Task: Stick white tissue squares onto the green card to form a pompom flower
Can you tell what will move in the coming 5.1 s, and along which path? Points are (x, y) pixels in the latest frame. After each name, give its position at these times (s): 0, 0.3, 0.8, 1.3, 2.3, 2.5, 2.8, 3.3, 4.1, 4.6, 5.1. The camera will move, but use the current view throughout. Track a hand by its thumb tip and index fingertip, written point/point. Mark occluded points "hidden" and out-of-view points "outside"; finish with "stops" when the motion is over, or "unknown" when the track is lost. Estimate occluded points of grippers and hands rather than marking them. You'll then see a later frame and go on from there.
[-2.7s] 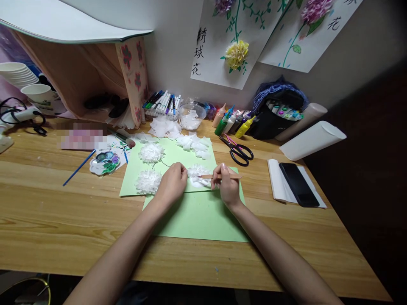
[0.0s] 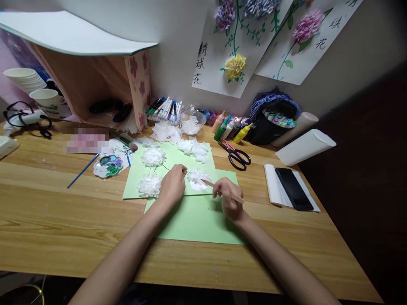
wooden craft stick: (223, 191) (228, 189) (227, 184) stops
clear bag of colourful clay packets: (209, 117) (209, 117) (209, 117) (199, 114) (201, 111) (199, 109) (196, 110) (197, 109) (204, 114) stops
left hand: (182, 173)/(187, 172) (181, 168)/(187, 167) (191, 99)/(190, 103) (194, 103)/(191, 102) (195, 96)/(192, 98) (195, 94)/(192, 98) (192, 98)/(190, 96) (192, 114)/(189, 99) (198, 108)/(201, 102) (201, 109)/(202, 110) (200, 101)/(199, 102)
right hand: (224, 182)/(217, 195) (236, 187)/(224, 181) (226, 102)/(220, 107) (206, 118)/(204, 112) (202, 111)/(202, 108) (197, 107)/(199, 102) (192, 107)/(195, 108) (197, 104)/(197, 109) (200, 103)/(199, 109) (205, 119)/(206, 110) (205, 113)/(208, 110)

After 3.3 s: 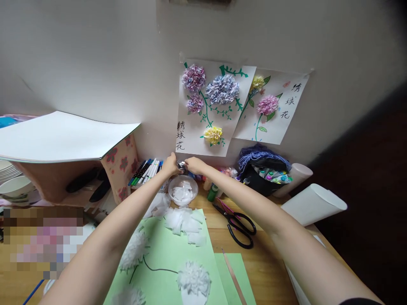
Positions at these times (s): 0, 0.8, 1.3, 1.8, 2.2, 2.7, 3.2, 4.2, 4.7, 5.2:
clear bag of colourful clay packets: (187, 168) (195, 173) (196, 172) (198, 172) (193, 165) (173, 164) (160, 161) (262, 294) (348, 295) (319, 279)
bunch of black, blue and purple clay packets: hidden hidden hidden hidden hidden (161, 157) (130, 158) outside outside outside
left hand: (182, 174)/(178, 159) (187, 169)/(190, 162) (190, 168)/(192, 168) (188, 161)/(188, 160) (186, 161)/(185, 163) (158, 147)/(160, 150) (115, 149)/(128, 139) outside outside outside
right hand: (185, 165)/(186, 168) (188, 165)/(189, 168) (196, 178)/(196, 167) (195, 171)/(198, 167) (191, 171)/(194, 162) (200, 156)/(193, 155) (214, 178)/(220, 157) outside/(323, 277) outside outside

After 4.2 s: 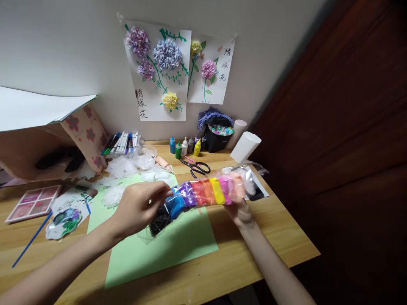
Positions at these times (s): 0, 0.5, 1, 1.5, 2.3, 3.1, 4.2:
clear bag of colourful clay packets: (202, 194) (239, 177) (230, 177) (226, 189) (207, 192) (210, 199) (210, 199)
bunch of black, blue and purple clay packets: (174, 206) (213, 200) (214, 206) (205, 205) (184, 215) (186, 189) outside
left hand: (169, 193)/(168, 198) (214, 200)/(210, 204) (214, 197)/(212, 202) (190, 159)/(193, 164) (174, 185)/(178, 183) (171, 197)/(167, 172) outside
right hand: (229, 191)/(231, 175) (220, 193)/(222, 177) (220, 199)/(218, 182) (214, 210)/(213, 191) (181, 224)/(182, 214) (188, 182)/(185, 178) unknown

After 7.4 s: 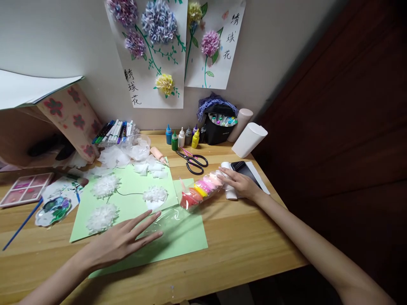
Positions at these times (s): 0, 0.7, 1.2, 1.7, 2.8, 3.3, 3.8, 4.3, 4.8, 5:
clear bag of colourful clay packets: (194, 196) (194, 196) (163, 96) (165, 111) (90, 178) (117, 179) (146, 118) (144, 107) (145, 105) (153, 111)
left hand: (133, 232)/(161, 231) (154, 229)/(172, 199) (117, 104)/(122, 94) (137, 121)/(142, 111) (110, 188)/(119, 175) (132, 194)/(140, 183) (159, 141)/(159, 136) (114, 85)/(138, 89) (120, 91)/(141, 108) (120, 107)/(131, 114)
right hand: (231, 181)/(217, 177) (217, 188)/(209, 181) (191, 102)/(185, 85) (183, 112)/(181, 104) (137, 228)/(136, 196) (163, 210)/(159, 205) (177, 127)/(165, 112) (171, 108)/(154, 96) (164, 105)/(147, 92) (168, 111)/(156, 103)

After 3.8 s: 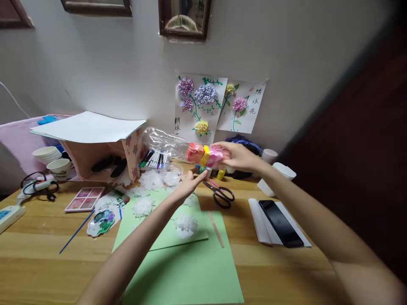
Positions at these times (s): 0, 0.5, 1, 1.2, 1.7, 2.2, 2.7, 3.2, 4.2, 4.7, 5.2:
clear bag of colourful clay packets: (196, 153) (197, 147) (191, 142) (193, 146) (181, 158) (184, 161) (182, 160) (180, 161) (187, 161) stops
peach paint bottle: (188, 183) (188, 183) (188, 183) (188, 183) (188, 183) (188, 183) (188, 183) (188, 183) (188, 183) (187, 183) (191, 174)
left hand: (205, 172)/(200, 166) (179, 131)/(189, 132) (174, 132)/(183, 142) (169, 141)/(173, 146) (154, 172)/(158, 172) (127, 208)/(132, 206) (129, 214)/(135, 212) (131, 215)/(136, 214) stops
right hand: (219, 162)/(210, 150) (216, 148)/(205, 139) (204, 142)/(192, 133) (203, 146)/(194, 139) (191, 160)/(183, 152) (183, 156)/(182, 152) (190, 168)/(185, 158) (190, 166)/(183, 157) (197, 171)/(195, 166) (189, 178)/(187, 181) (191, 178)/(190, 173)

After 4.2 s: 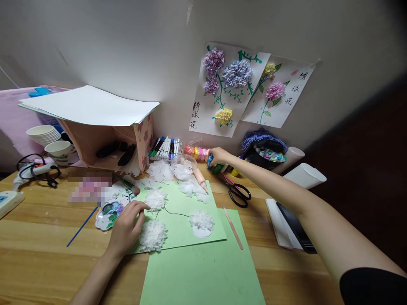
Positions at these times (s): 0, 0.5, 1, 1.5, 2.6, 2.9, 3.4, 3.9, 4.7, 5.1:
wooden craft stick: (233, 229) (233, 229) (233, 229) (233, 229) hidden hidden hidden hidden (234, 206) (229, 219)
peach paint bottle: (200, 178) (202, 177) (205, 167) stops
small white tissue square: hidden hidden hidden hidden (220, 234) (207, 238) (192, 293) (191, 248) (193, 250) (208, 247)
left hand: (143, 211)/(148, 210) (143, 212)/(149, 211) (143, 212)/(150, 212) (148, 215)/(155, 215) (193, 257)/(195, 242) (206, 243)/(207, 233) (193, 289)/(197, 284) (190, 246)/(189, 240) (193, 245)/(192, 240) (205, 241)/(209, 239)
right hand: (211, 165)/(209, 158) (205, 172)/(202, 174) (206, 171)/(204, 166) (207, 172)/(209, 170) (224, 240)/(223, 230) (215, 244)/(211, 232) (215, 227)/(221, 235) (227, 215)/(230, 218) (231, 219)/(231, 214) (229, 227)/(225, 216)

